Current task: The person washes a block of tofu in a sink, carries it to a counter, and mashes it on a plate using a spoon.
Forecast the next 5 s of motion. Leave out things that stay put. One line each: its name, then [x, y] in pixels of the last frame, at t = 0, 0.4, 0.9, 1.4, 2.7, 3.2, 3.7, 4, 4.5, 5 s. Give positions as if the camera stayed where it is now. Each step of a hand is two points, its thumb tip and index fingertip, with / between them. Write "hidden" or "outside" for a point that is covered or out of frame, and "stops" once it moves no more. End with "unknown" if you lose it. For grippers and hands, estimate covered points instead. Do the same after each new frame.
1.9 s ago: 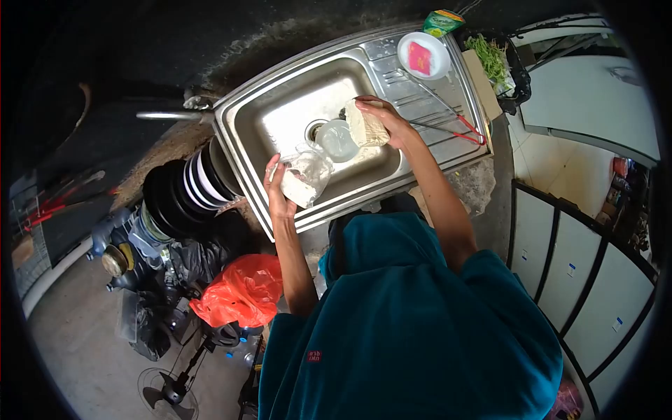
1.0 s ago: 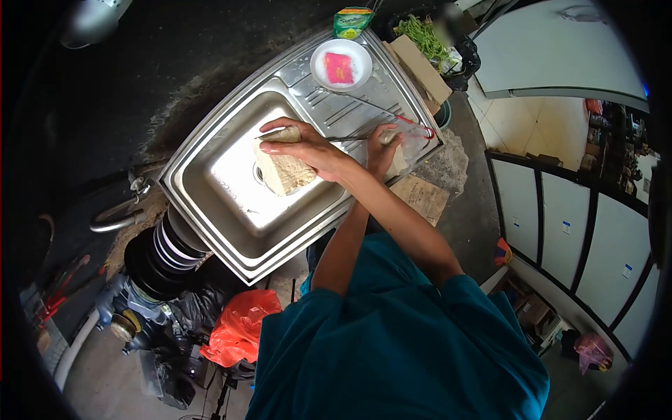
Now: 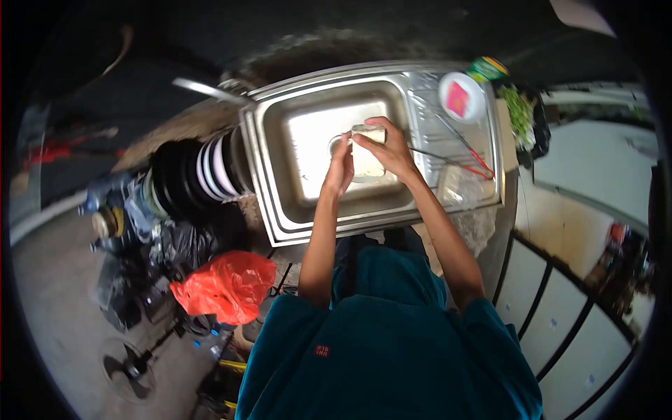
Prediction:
white tofu block: [368, 153] [303, 165] [275, 164] [288, 146] [296, 135] [287, 127] [294, 129] [283, 133] [298, 131] [295, 132]
metal faucet handle: [237, 88] [237, 88] [221, 102] [211, 115] stops
left hand: [342, 135]/[355, 130] [283, 156]/[296, 148] [254, 158]/[269, 148] [268, 135]/[281, 131] [264, 117]/[293, 106] [260, 121]/[288, 106] [260, 118]/[275, 116] [262, 120]/[285, 112] [277, 111]/[293, 110] [283, 110]/[290, 114]
right hand: [358, 137]/[367, 123] [280, 104]/[281, 95] [231, 89]/[236, 92] [254, 106]/[261, 89] [290, 114]/[289, 115] [278, 129]/[291, 108] [302, 113]/[290, 115] [275, 121]/[283, 115] [292, 109]/[297, 99] [294, 110]/[297, 101]

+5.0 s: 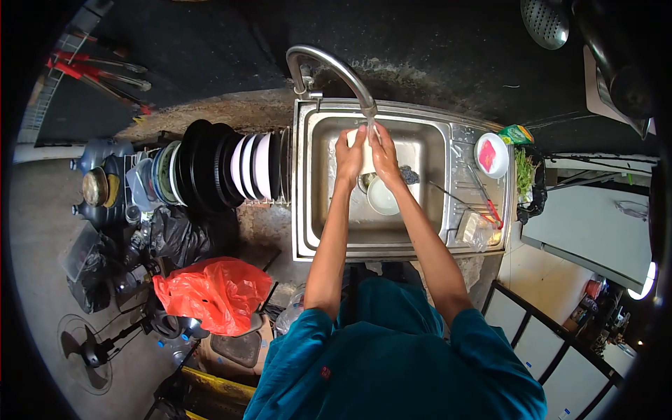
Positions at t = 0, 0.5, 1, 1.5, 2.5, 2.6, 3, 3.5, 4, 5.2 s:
white tofu block: [363, 151] [365, 162] [366, 158] [346, 179] [353, 195] [358, 194] [439, 222] [503, 322] [500, 387] outside
clear plastic bag with tofu: [478, 230] [478, 230] [478, 230] [478, 230] [512, 243] [521, 250] [499, 323] [450, 398] [438, 414] outside
metal faucet handle: [318, 102] [322, 105] [313, 89] [317, 88] [317, 88] [317, 88] [317, 88] hidden hidden hidden
left hand: [362, 127]/[359, 132] [355, 137]/[374, 141] [357, 132]/[377, 139] [337, 157]/[356, 162] [348, 170]/[364, 178] [355, 169]/[370, 178] [442, 196]/[451, 205] [517, 314]/[512, 315] [509, 387]/[502, 387] outside
right hand: [371, 130]/[371, 122] [323, 117]/[324, 91] [313, 96]/[320, 91] [402, 157]/[409, 145] [514, 239]/[514, 238] [530, 256]/[524, 255] [507, 313]/[498, 319] [437, 383]/[429, 383] [419, 398]/[412, 397] outside

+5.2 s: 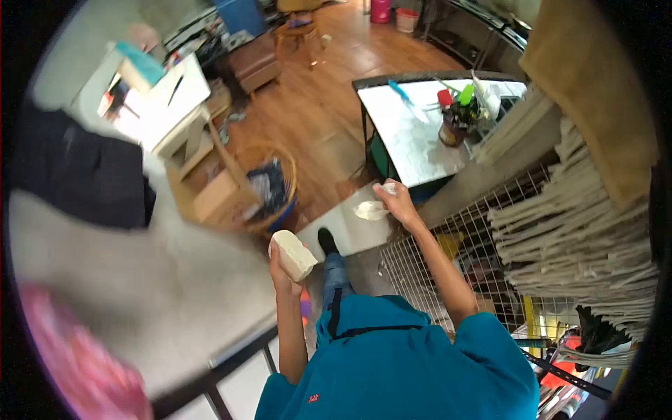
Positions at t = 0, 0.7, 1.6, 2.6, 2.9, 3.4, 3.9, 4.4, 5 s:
white tofu block: [293, 255] [296, 57] [348, 4] outside outside outside outside outside outside
clear plastic bag with tofu: [374, 206] [406, 72] [443, 106] hidden hidden hidden hidden hidden hidden
left hand: [270, 245]/[282, 235] [288, 45]/[298, 49] outside/[354, 4] outside outside outside outside outside outside
right hand: [375, 188]/[380, 195] [422, 62]/[422, 68] [459, 105]/[467, 122] outside [409, 26]/[412, 27] [385, 2]/[385, 3] outside outside outside

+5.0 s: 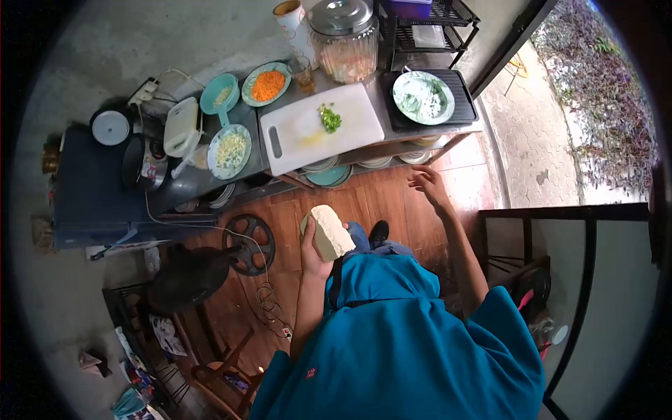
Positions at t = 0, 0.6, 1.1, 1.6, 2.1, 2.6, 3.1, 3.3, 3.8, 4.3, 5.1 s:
white tofu block: [329, 233] [431, 94] [441, 72] [451, 54] [462, 71] [468, 70] [442, 76] [436, 78] [434, 76] [434, 76] [431, 81]
left hand: [308, 219]/[327, 211] [436, 79]/[430, 81] [418, 55]/[419, 61] [419, 62]/[418, 66] [422, 78]/[423, 87] [422, 88]/[421, 91] [428, 62]/[427, 63] [422, 60]/[423, 62] [421, 66]/[427, 69] [420, 63]/[424, 66] [415, 73]/[422, 78]
right hand: [417, 174]/[413, 170] [459, 91]/[441, 91] [439, 67]/[435, 65] [454, 48]/[446, 47] [469, 62]/[459, 63] [476, 61]/[465, 61] [440, 66]/[434, 65] [432, 68]/[427, 70] stops

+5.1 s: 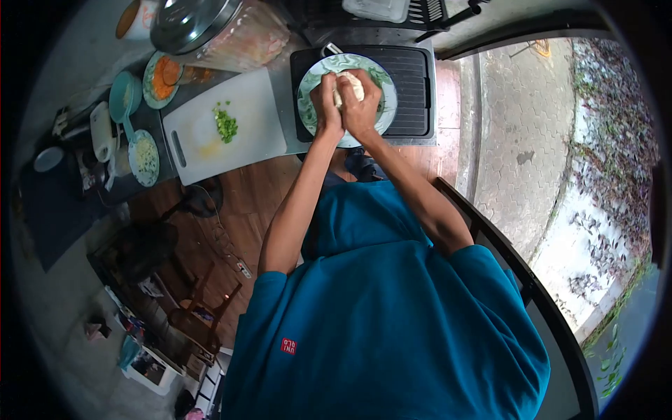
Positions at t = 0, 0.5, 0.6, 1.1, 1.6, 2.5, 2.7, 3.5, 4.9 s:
white tofu block: [349, 91] [350, 94] [350, 93] [347, 99] [350, 93] [352, 106] [349, 100] [343, 102] hidden
left hand: [327, 74]/[342, 78] [326, 80]/[337, 88] [327, 79]/[336, 91] [326, 75]/[337, 93] [329, 81]/[335, 80] [333, 110]/[325, 100] [339, 114]/[331, 99] [341, 124]/[336, 105] [387, 92]/[377, 84]
right hand: [343, 79]/[342, 78] [347, 78]/[344, 87] [349, 78]/[346, 89] [343, 85]/[349, 85] [348, 89]/[352, 73] [351, 106]/[362, 78] [347, 100]/[355, 80] [354, 109]/[348, 84] [401, 114]/[409, 123]

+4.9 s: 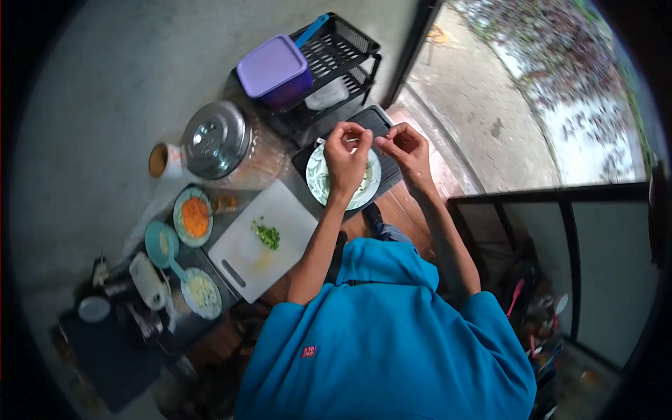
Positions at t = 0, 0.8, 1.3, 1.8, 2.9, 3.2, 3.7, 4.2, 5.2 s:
left hand: [368, 133]/[361, 133] [439, 282]/[438, 277] outside outside outside outside outside outside outside
right hand: [382, 138]/[389, 141] [451, 323]/[451, 323] outside outside outside outside outside outside outside

